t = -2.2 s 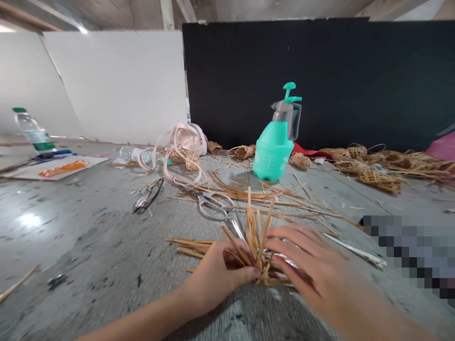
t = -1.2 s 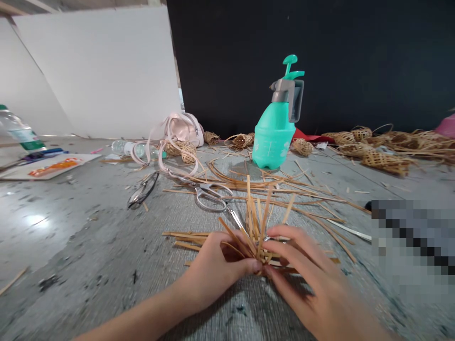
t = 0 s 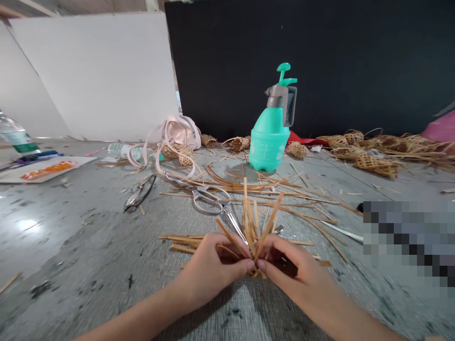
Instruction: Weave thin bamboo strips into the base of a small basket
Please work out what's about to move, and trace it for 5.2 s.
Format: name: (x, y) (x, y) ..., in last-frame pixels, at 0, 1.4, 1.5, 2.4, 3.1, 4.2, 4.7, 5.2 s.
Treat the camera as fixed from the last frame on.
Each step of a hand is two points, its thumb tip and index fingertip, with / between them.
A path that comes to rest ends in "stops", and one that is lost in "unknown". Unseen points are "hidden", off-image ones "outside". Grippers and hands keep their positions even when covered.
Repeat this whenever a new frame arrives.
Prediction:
silver scissors: (217, 205) (217, 205) (217, 205) (217, 205) (217, 205) (216, 168) (398, 177) hidden
left hand: (259, 266)/(254, 266) (261, 269)/(261, 267) (261, 270)/(259, 265) (255, 256)/(257, 261) (252, 255)/(251, 261) (249, 255)/(238, 260) (250, 254)/(239, 259) (255, 252)/(244, 262)
right hand: (260, 263)/(259, 269) (259, 259)/(244, 257) (258, 259)/(250, 265) (262, 255)/(258, 266) (286, 242)/(274, 216) (223, 161)/(216, 152) (393, 159)/(412, 177) (369, 158)/(369, 163)

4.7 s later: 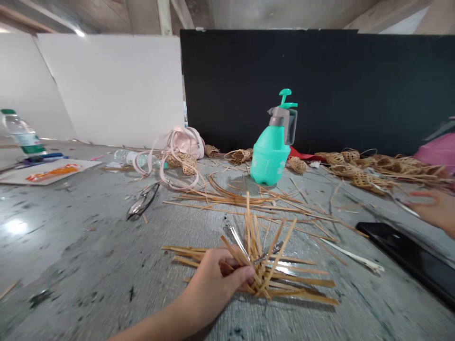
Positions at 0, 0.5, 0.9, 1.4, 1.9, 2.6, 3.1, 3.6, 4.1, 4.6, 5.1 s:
long white hair clip: (355, 258) (355, 258) (355, 258) (355, 258) (355, 258) (355, 258) (355, 258) (355, 258) (367, 254) (348, 251) (264, 308)
left hand: (253, 269)/(243, 274) (258, 268)/(248, 277) (254, 274)/(257, 284) (252, 274)/(259, 283) (261, 295)/(267, 294) (259, 295)/(247, 293) (264, 303)/(259, 294) (262, 286)/(261, 287) (262, 288)/(259, 289) (262, 291)/(262, 296) (260, 291)/(260, 295)
right hand: (389, 181)/(407, 199) (366, 179)/(366, 184) (264, 277)/(257, 289) (261, 292)/(255, 289) (264, 285)/(268, 296) (268, 289)/(269, 302) (267, 288)/(266, 299) (325, 246)/(320, 232) (388, 258)/(388, 257) (365, 234)/(358, 207) (278, 246)/(283, 251)

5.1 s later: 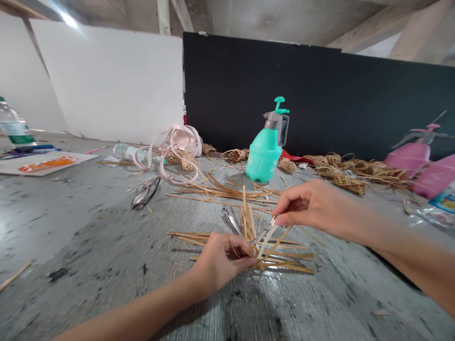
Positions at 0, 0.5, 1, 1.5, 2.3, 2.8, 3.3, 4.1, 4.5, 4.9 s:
woven bamboo strip basket base: (256, 253) (256, 254) (256, 254) (256, 254) (257, 253) (247, 249) (250, 250) (256, 252) stops
long white hair clip: (267, 236) (263, 255) (258, 251) (258, 248) (266, 248) hidden hidden (273, 233) (270, 227) (273, 225)
left hand: (256, 262)/(256, 265) (257, 263)/(258, 267) (256, 260)/(255, 264) (255, 256)/(255, 261) (227, 207)/(232, 209) (218, 214)/(218, 222) (219, 217)/(216, 232) (244, 268)/(246, 268) (251, 269)/(245, 277) (250, 266)/(246, 275)
right hand: (273, 221)/(276, 225) (265, 238)/(265, 240) (261, 239)/(263, 240) (260, 230)/(258, 226) (276, 246)/(265, 239) (261, 258)/(259, 260) unknown

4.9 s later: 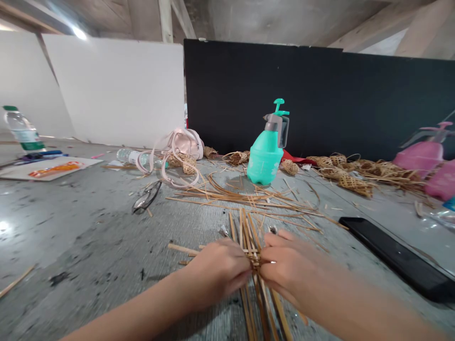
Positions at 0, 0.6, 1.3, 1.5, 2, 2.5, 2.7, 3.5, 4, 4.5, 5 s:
long white hair clip: (273, 230) hidden hidden hidden (276, 233) (285, 229) (284, 229) (282, 227) (278, 225) (285, 227) (279, 225)
left hand: (249, 273)/(245, 283) (248, 264)/(250, 276) (242, 264)/(252, 272) (241, 264)/(249, 276) (246, 263)/(245, 278) (252, 263)/(252, 270) (248, 268)/(257, 273) (247, 259)/(253, 264) (251, 264)/(250, 265) (249, 261)/(255, 266) (254, 260)/(258, 261)
right hand: (267, 272)/(275, 291) (249, 313)/(249, 300) (257, 318)/(257, 313) (252, 318)/(258, 321) (259, 282)/(264, 293) (256, 267)/(256, 266) (259, 263)/(256, 270) (258, 261)/(255, 266) (263, 257)/(254, 265) (266, 259)/(259, 265) (261, 257)/(265, 273)

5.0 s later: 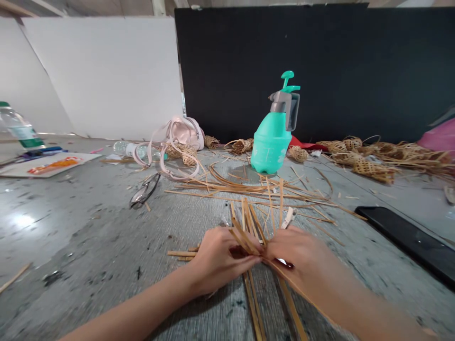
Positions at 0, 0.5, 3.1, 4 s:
woven bamboo strip basket base: (259, 252) (260, 253) (273, 290) (280, 295)
long white hair clip: (287, 219) (291, 219) (323, 295) (316, 292)
left hand: (259, 258)/(263, 259) (257, 257)/(261, 258) (268, 321)/(264, 332) (278, 322)/(271, 328)
right hand: (266, 253)/(271, 271) (276, 258)/(267, 268) unknown

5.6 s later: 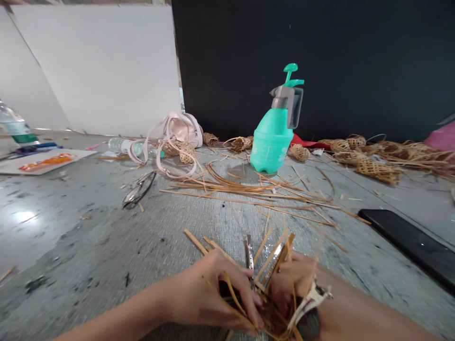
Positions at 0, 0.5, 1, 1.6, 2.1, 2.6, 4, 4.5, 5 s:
woven bamboo strip basket base: (270, 310) (269, 308) (264, 271) (253, 265) (253, 267) (257, 270) (255, 263) stops
long white hair clip: (307, 305) (308, 302) (280, 238) (259, 225) (260, 228) (276, 233) (268, 224) stops
left hand: outside (269, 339)/(261, 340) (265, 284)/(251, 276) (257, 278)/(249, 274) (256, 281)/(251, 291) (259, 283)/(258, 282) (256, 267)/(260, 273) (250, 255)/(253, 263) (254, 267)/(259, 273)
right hand: (278, 338)/(290, 336) (275, 339)/(292, 330) (303, 237)/(305, 208) (280, 286)/(254, 251) (276, 285)/(254, 271) (271, 293)/(264, 296) (268, 270)/(267, 283) (277, 275)/(275, 287) (275, 268)/(274, 279)

